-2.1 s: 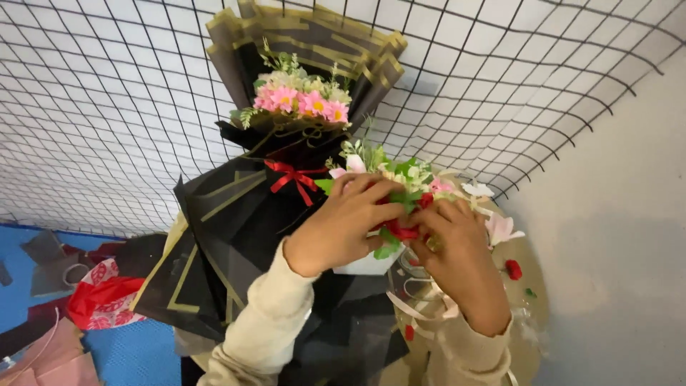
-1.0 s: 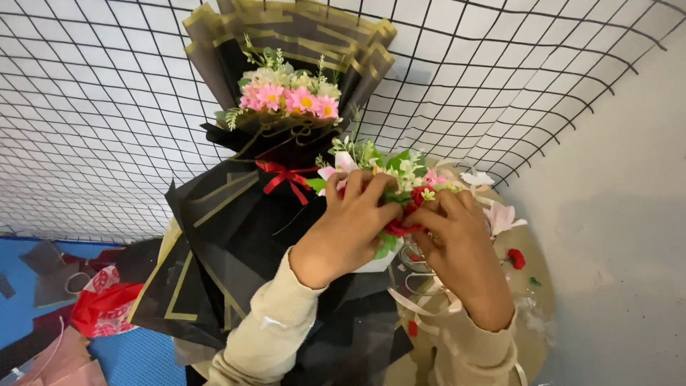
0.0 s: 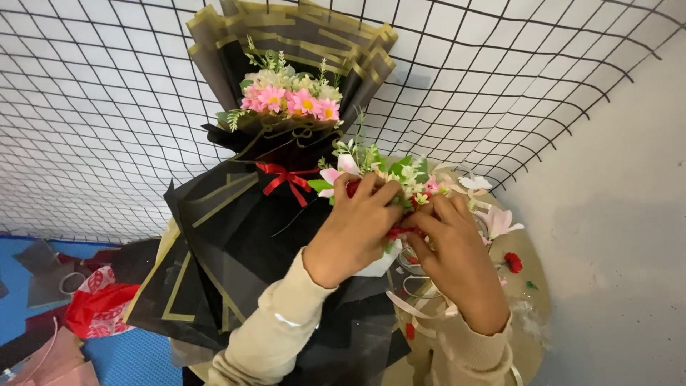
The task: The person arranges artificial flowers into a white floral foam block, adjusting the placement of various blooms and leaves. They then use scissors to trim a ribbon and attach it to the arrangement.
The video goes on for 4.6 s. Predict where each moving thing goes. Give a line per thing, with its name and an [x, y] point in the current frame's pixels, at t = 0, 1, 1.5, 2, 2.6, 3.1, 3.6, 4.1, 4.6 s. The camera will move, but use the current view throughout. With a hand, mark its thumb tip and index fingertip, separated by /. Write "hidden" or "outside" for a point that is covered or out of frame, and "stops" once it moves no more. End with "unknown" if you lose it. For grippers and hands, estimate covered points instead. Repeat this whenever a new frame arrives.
left hand: [383, 231]/[390, 222] [382, 231]/[385, 226] [375, 237]/[378, 233] [393, 219]/[387, 224] [386, 226]/[387, 226] [392, 234]/[385, 228] [388, 233]/[386, 228] [392, 230]/[396, 226] [393, 228]/[394, 222]
right hand: [407, 238]/[405, 233] [413, 228]/[404, 234] [440, 222]/[428, 220] [425, 237]/[424, 229] [431, 233]/[427, 242] [423, 236]/[428, 242] [425, 231]/[438, 252] stops

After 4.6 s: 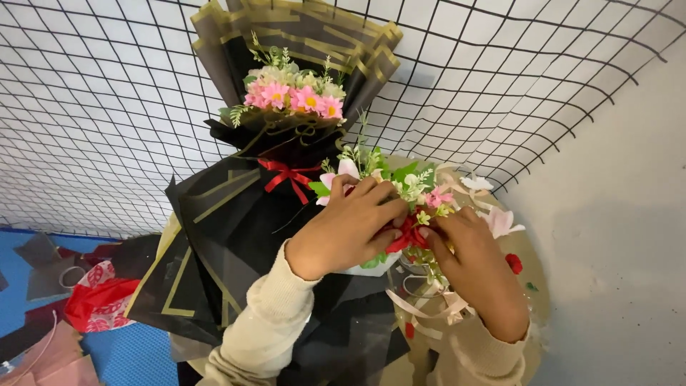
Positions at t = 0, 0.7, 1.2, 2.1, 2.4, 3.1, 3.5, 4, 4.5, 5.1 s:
left hand: [394, 228]/[396, 222] [380, 240]/[383, 238] [389, 247]/[378, 240] [385, 239]/[382, 233] [389, 244]/[380, 236] [381, 238]/[380, 232] [374, 235]/[388, 233] [388, 250]/[388, 232] [386, 237]/[397, 227] [383, 229]/[394, 234]
right hand: [423, 232]/[437, 254] [421, 250]/[433, 251] [405, 242]/[420, 244] [414, 249]/[425, 252] [422, 239]/[428, 252] [416, 242]/[428, 250] [402, 244]/[413, 231] [416, 242]/[422, 246] [413, 245]/[425, 241] [417, 240]/[426, 244]

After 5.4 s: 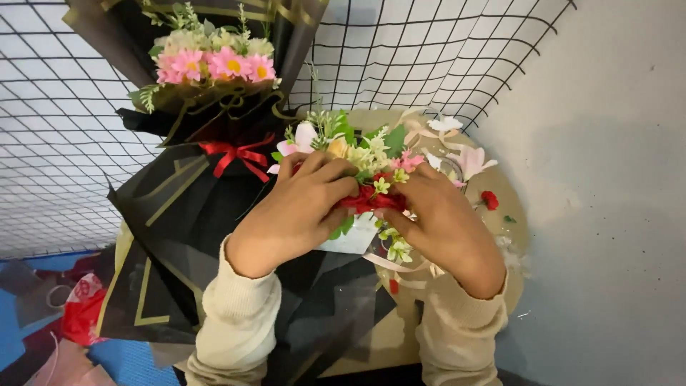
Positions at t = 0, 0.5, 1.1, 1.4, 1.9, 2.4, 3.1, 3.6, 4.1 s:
left hand: [347, 206]/[353, 204] [349, 202]/[351, 202] [348, 202]/[345, 204] [354, 208]/[349, 202] [370, 200]/[367, 186] [371, 197]/[371, 197] [379, 208]/[367, 207] [371, 203]/[365, 209] [363, 201]/[359, 203]
right hand: [383, 214]/[391, 208] [379, 211]/[391, 211] [383, 195]/[394, 207] [379, 215]/[389, 201] [391, 198]/[391, 214] [416, 213]/[394, 196] [389, 219]/[387, 215] [391, 220]/[386, 217] [410, 215]/[405, 209]

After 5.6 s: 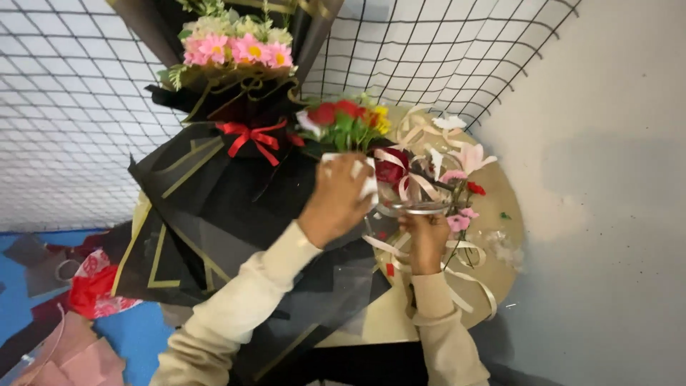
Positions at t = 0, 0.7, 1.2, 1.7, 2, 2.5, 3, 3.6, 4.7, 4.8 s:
artificial flower arrangement in white foam block: [346, 148] [336, 141] [324, 139] stops
metal scissors: [416, 208] [453, 188] [388, 178] [409, 190] [400, 190] [387, 201] stops
left hand: [369, 192]/[369, 173] [342, 199]/[355, 184] [375, 207]/[380, 191] [376, 195]/[382, 189] [377, 193]/[379, 191] [362, 188]/[364, 185] [357, 183]/[361, 186] [371, 191]/[370, 189] [360, 189]/[351, 196] [359, 186]/[354, 193]
right hand: [407, 205]/[412, 207] [428, 188]/[428, 190] [387, 190]/[395, 177] [384, 198]/[394, 183] [379, 204]/[391, 188] [381, 225]/[393, 197] [383, 217]/[391, 194] [385, 214]/[396, 194] [382, 222]/[389, 197] [381, 219]/[390, 195]

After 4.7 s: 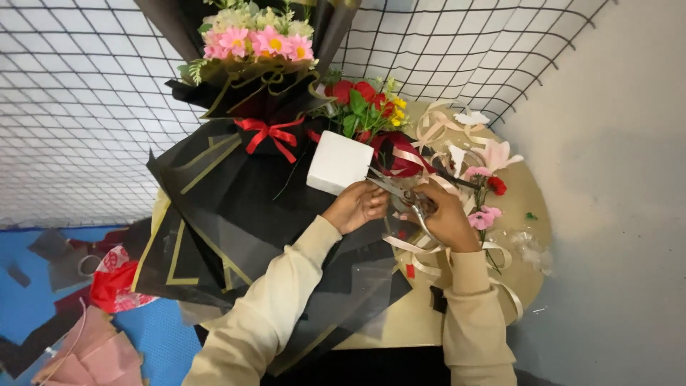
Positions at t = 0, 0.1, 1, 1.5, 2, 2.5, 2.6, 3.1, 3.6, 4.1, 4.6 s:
metal scissors: [408, 198] [408, 199] [408, 194] [401, 193] [397, 194] [399, 199] [399, 199] [397, 201] [398, 202] [400, 188] [399, 191]
left hand: [378, 186]/[369, 194] [377, 184]/[372, 191] [374, 181]/[378, 193] [368, 176]/[374, 186] [364, 175]/[372, 182] [365, 176]/[373, 184] [365, 176]/[373, 184] [375, 181]/[375, 172] [375, 181]/[372, 183] [372, 170]/[373, 170] [376, 179]/[370, 164]
right hand: [401, 221]/[409, 195] [400, 218]/[409, 193] [402, 214]/[411, 191] [393, 212]/[403, 191] [392, 210]/[400, 193] [410, 215]/[406, 199] [410, 218]/[407, 200] [408, 211]/[405, 198] [407, 211]/[402, 197] [410, 207]/[415, 196] [385, 212]/[401, 188]

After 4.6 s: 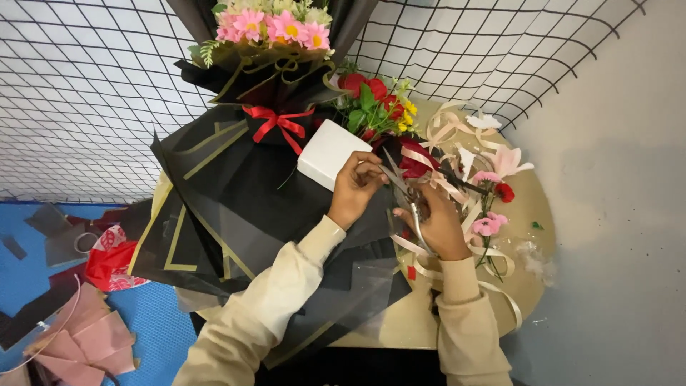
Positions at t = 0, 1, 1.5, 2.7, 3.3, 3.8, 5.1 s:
left hand: [385, 176]/[380, 161] [381, 177]/[371, 159] [382, 177]/[367, 157] [377, 175]/[361, 155] stops
right hand: [392, 211]/[409, 188] [395, 212]/[410, 194] [401, 209]/[411, 199] [390, 206]/[408, 196] [389, 208]/[408, 197] [393, 205]/[409, 203] [388, 205]/[406, 204]

